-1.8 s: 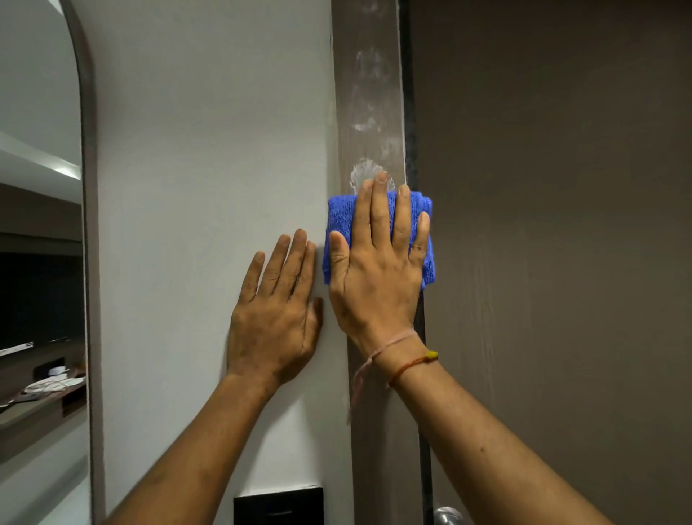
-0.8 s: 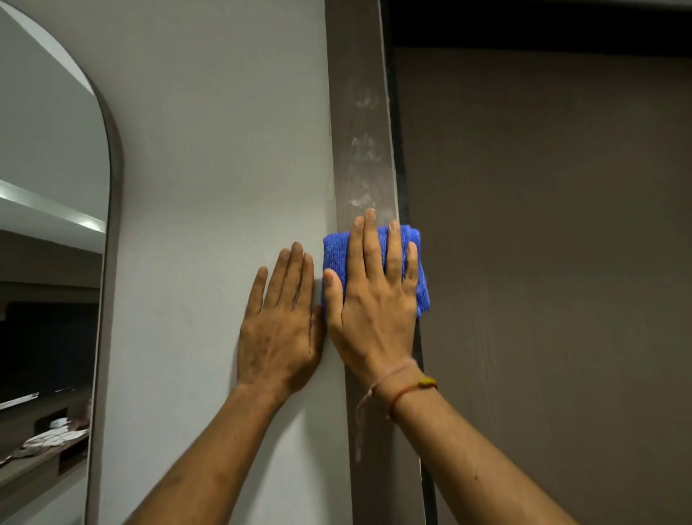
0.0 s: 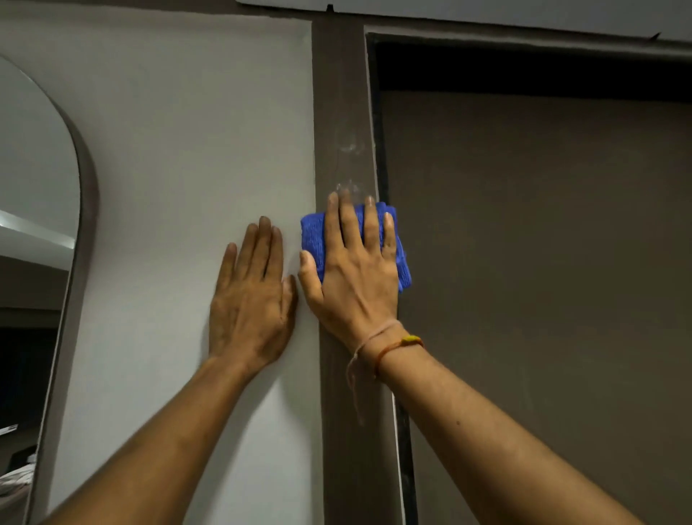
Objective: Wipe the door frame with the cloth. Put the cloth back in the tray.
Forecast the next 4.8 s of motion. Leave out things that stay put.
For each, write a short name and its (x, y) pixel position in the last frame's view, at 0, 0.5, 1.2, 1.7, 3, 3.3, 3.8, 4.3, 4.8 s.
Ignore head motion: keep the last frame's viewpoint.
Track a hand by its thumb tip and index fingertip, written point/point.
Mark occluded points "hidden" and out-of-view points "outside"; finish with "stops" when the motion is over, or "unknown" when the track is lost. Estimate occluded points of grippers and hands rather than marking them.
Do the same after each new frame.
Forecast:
blue folded cloth: (354, 249) (353, 204) (352, 197) (351, 186) (364, 289) (353, 229) (387, 358) hidden hidden
left hand: (290, 274)/(272, 224) (300, 262)/(276, 214) (299, 216)/(274, 171) (300, 216)/(274, 172) (299, 286)/(281, 236) (303, 286)/(284, 237) (343, 338)/(350, 343) unknown
right hand: (304, 252)/(338, 194) (303, 207)/(338, 153) (302, 196)/(337, 142) (299, 189)/(334, 136) (309, 302)/(345, 241) (295, 237)/(335, 181) (370, 380)/(403, 312) unknown

